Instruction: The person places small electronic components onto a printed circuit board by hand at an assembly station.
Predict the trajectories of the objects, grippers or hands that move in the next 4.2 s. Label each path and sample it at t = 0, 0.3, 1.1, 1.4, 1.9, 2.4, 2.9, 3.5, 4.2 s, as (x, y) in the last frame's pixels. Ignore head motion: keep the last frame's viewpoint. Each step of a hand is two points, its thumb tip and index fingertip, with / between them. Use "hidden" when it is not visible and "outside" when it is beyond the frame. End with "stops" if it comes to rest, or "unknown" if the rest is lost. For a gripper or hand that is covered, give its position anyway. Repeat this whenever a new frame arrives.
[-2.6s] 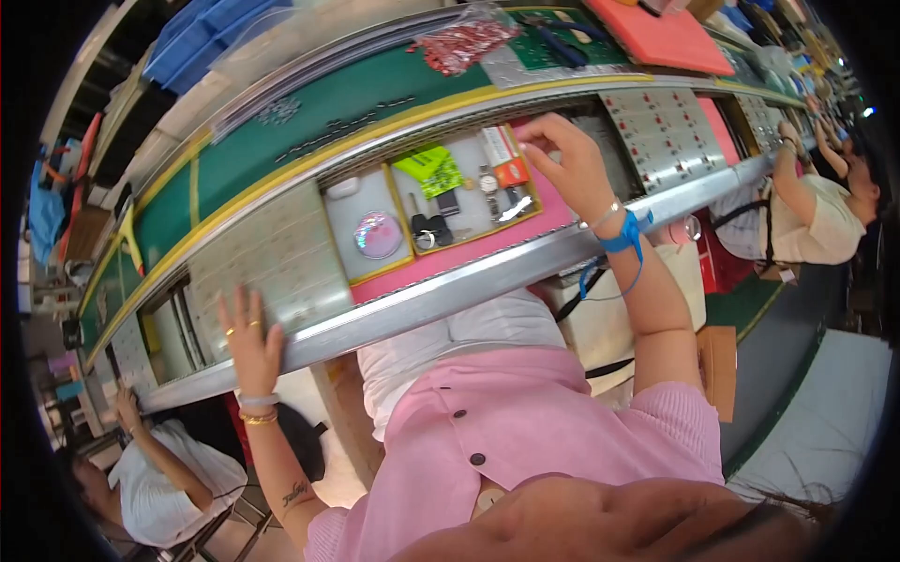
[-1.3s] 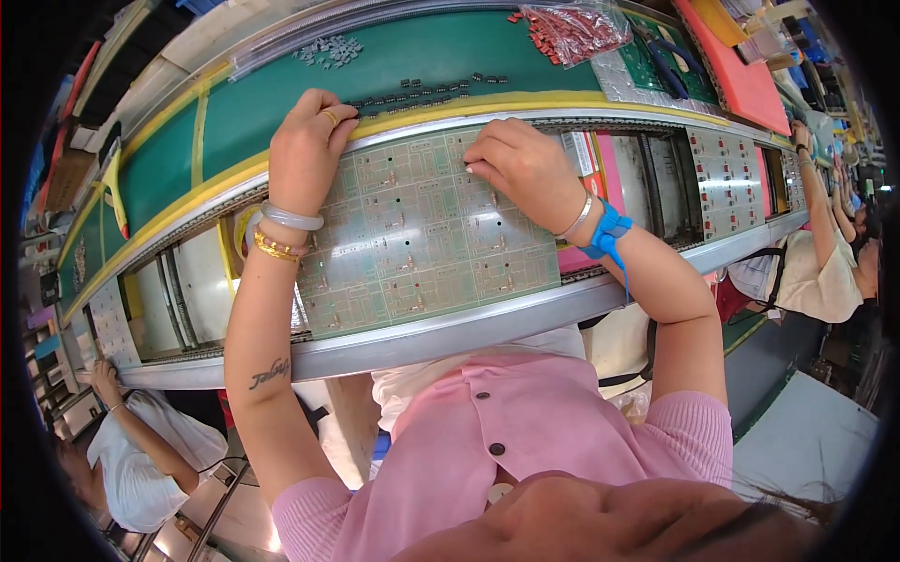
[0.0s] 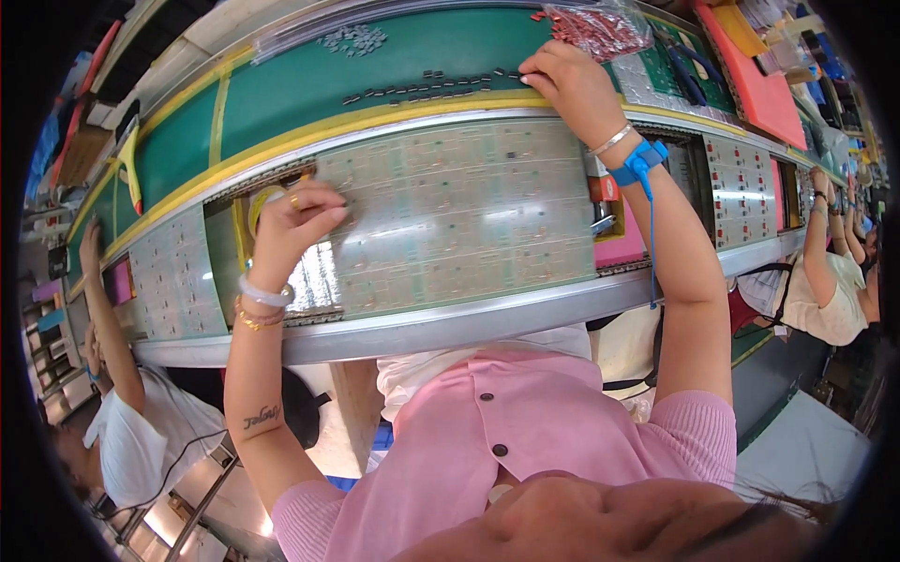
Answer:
black IC chip: (347, 208) (346, 179) stops
black IC chip: (519, 74) (527, 74) (528, 76) (527, 75) (525, 76) (526, 75) (527, 75) (527, 75) (537, 110)
left hand: (338, 214)/(339, 204) (342, 190)/(339, 176) (344, 190)/(344, 176) (345, 189)/(340, 179) (342, 191)/(339, 177) (341, 193)/(341, 181) (339, 189)/(339, 176) (336, 199)/(344, 183) (356, 119)/(353, 111)
right hand: (530, 77)/(531, 68) (534, 77)/(535, 71) (538, 77)/(539, 67) (537, 77)/(539, 68) (535, 78)/(538, 70) (537, 79)/(539, 70) (537, 79)/(540, 70) (537, 78)/(540, 69) (548, 118)/(553, 106)

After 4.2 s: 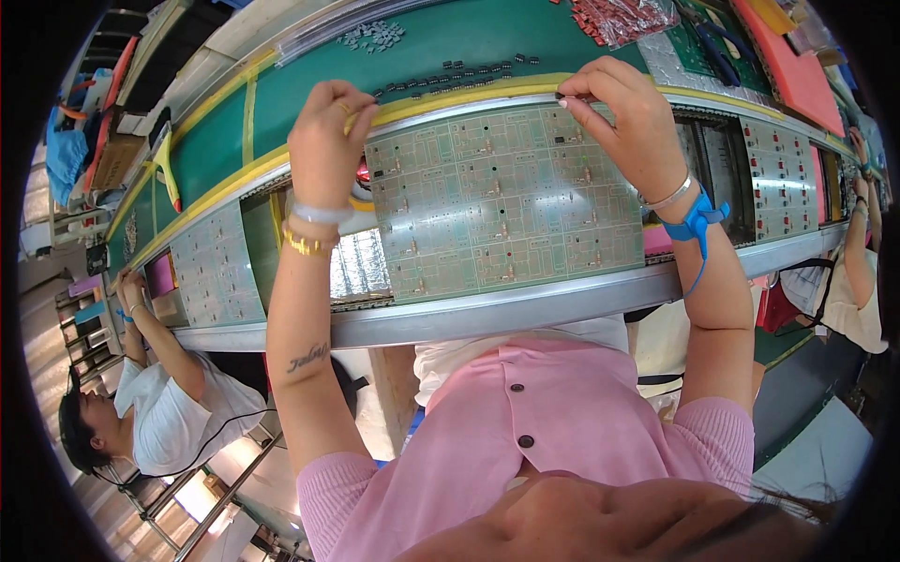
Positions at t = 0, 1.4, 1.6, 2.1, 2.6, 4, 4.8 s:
black IC chip: (558, 96) (570, 95) (573, 103) (564, 180) stops
black IC chip: (377, 96) (464, 152) stops
black IC chip: hidden hidden hidden (377, 90) (376, 92) (383, 213) (388, 212)
left hand: (380, 113)/(376, 106) (452, 168)/(454, 157) (417, 132)/(418, 123) (373, 92)/(367, 86) (373, 93)/(369, 89) (380, 221)/(379, 210) (379, 232)/(382, 214)
right hand: (571, 103)/(575, 91) (570, 104)/(576, 93) (574, 110)/(579, 100) (576, 189)/(576, 178) (578, 190)/(577, 180) unknown

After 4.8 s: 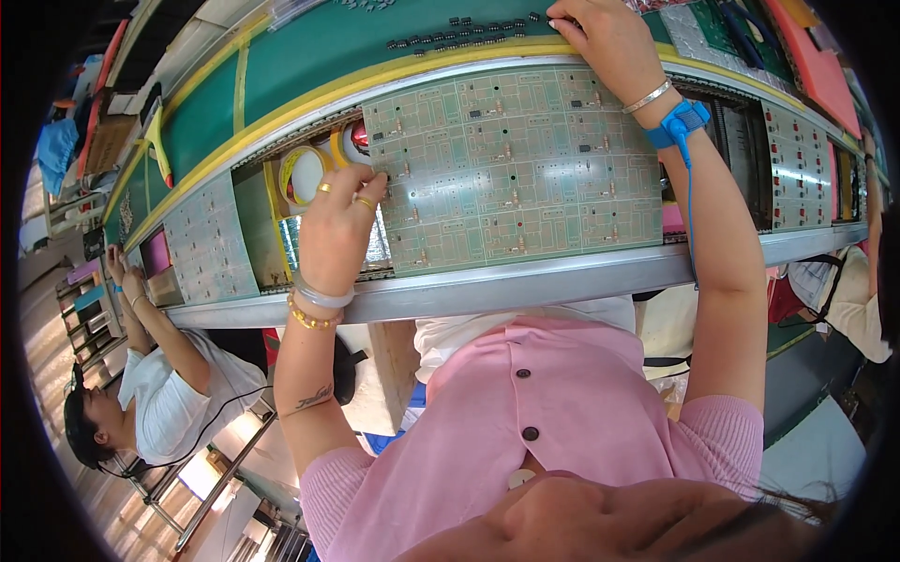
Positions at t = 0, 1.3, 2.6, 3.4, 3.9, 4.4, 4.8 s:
black IC chip: (548, 17) (484, 161) stops
black IC chip: hidden (399, 42) (396, 221) stops
black IC chip: hidden hidden (535, 20) (532, 11) (603, 194) (589, 197) (589, 196)
left hand: (378, 200)/(381, 181) (396, 43)/(391, 36) (394, 231)/(390, 221) (394, 206)/(394, 191) (394, 41)/(393, 37) stops
right hand: (561, 25)/(564, 20) (506, 164)/(500, 156) (545, 20)/(550, 13) (547, 16)/(550, 10) (618, 199)/(618, 189) (602, 204)/(598, 193) (601, 203)/(598, 193)

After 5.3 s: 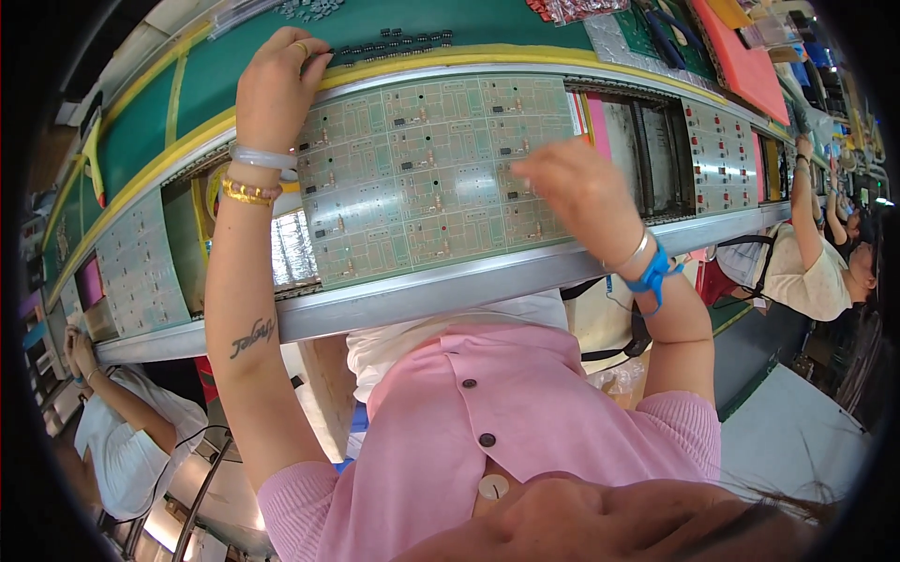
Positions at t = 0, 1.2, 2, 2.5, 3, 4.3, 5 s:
black IC chip: (330, 52) hidden (416, 210) stops
black IC chip: hidden (451, 38) (485, 110) (518, 236) stops
black IC chip: hidden hidden hidden (353, 51) (352, 54) (333, 273) (335, 273)
right hand: (535, 180)/(521, 165) (458, 45)/(465, 42) (497, 118)/(502, 105) (528, 240)/(526, 229) (533, 247)/(528, 234) (461, 32)/(466, 26) (464, 204)/(458, 191)

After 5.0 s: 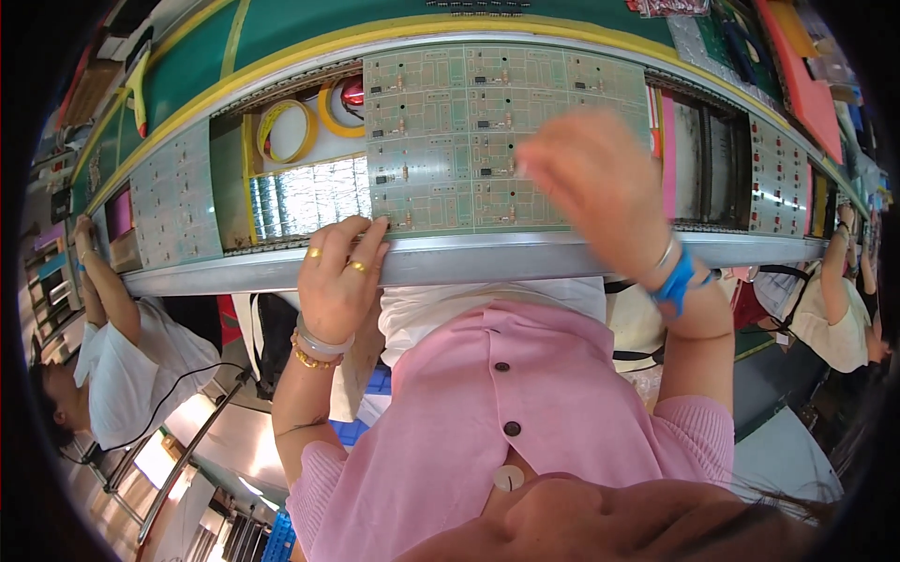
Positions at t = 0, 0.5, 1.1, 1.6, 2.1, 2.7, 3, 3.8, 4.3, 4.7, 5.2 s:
black IC chip: (517, 166) (490, 222) stops
small red capacitor: hidden hidden hidden hidden hidden outside (609, 65) (568, 71) stops
small gray capacitor: hidden hidden hidden hidden hidden outside outside (480, 73) (525, 93) (549, 87) (550, 85)
left hand: (380, 249)/(383, 219) (382, 238)/(382, 221) (387, 236)/(385, 221) (379, 240)/(378, 226) (378, 38)/(375, 27) outside outside (471, 81)/(477, 68) (518, 103)/(523, 92) (543, 94)/(544, 82) (545, 92)/(546, 83)
right hand: (538, 172)/(536, 157) (511, 228)/(502, 216) (510, 227)/(504, 217) (529, 220)/(506, 204) (622, 8)/(630, 5) (625, 3)/outside (600, 74)/(596, 59) (566, 80)/(564, 66) outside stops

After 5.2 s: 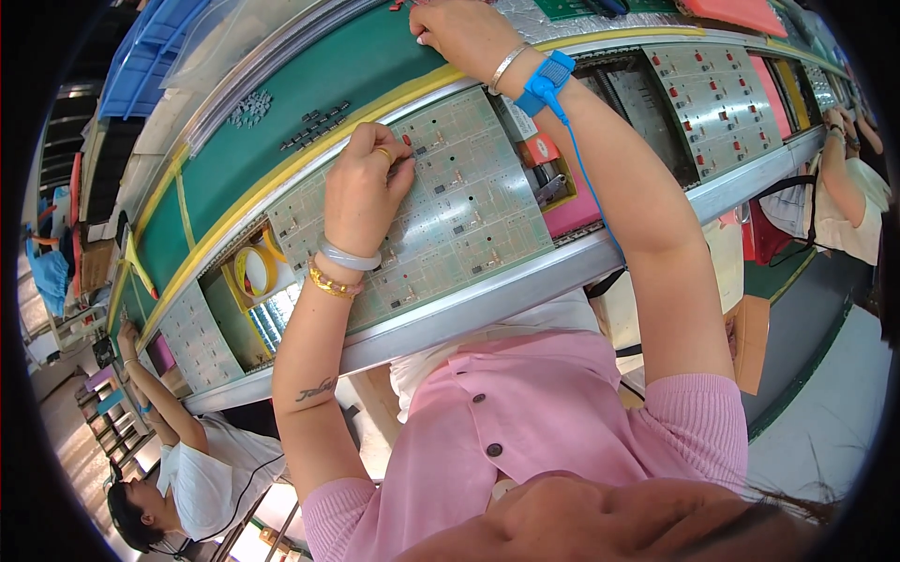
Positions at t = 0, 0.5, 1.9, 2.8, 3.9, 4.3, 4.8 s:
small red capacitor: (418, 35) (405, 38) (415, 181) stops
small red capacitor: hidden hidden hidden (407, 33) (436, 190) (452, 214) (447, 213)
small gray capacitor: hidden hidden (365, 203) (430, 198) hidden hidden hidden
small gray capacitor: hidden hidden hidden hidden hidden (263, 112) (311, 148)
left hand: (411, 165)/(408, 156) (425, 161)/(418, 149) (357, 217)/(360, 204) (429, 209)/(425, 198) (256, 133)/(251, 127) (260, 117)/(257, 113) (306, 159)/(307, 148)
right hand: (426, 36)/(428, 35) (421, 38)/(423, 35) (442, 177)/(431, 165) (417, 25)/(415, 24) (452, 196)/(435, 183) (466, 217)/(455, 207) (458, 214)/(448, 203)

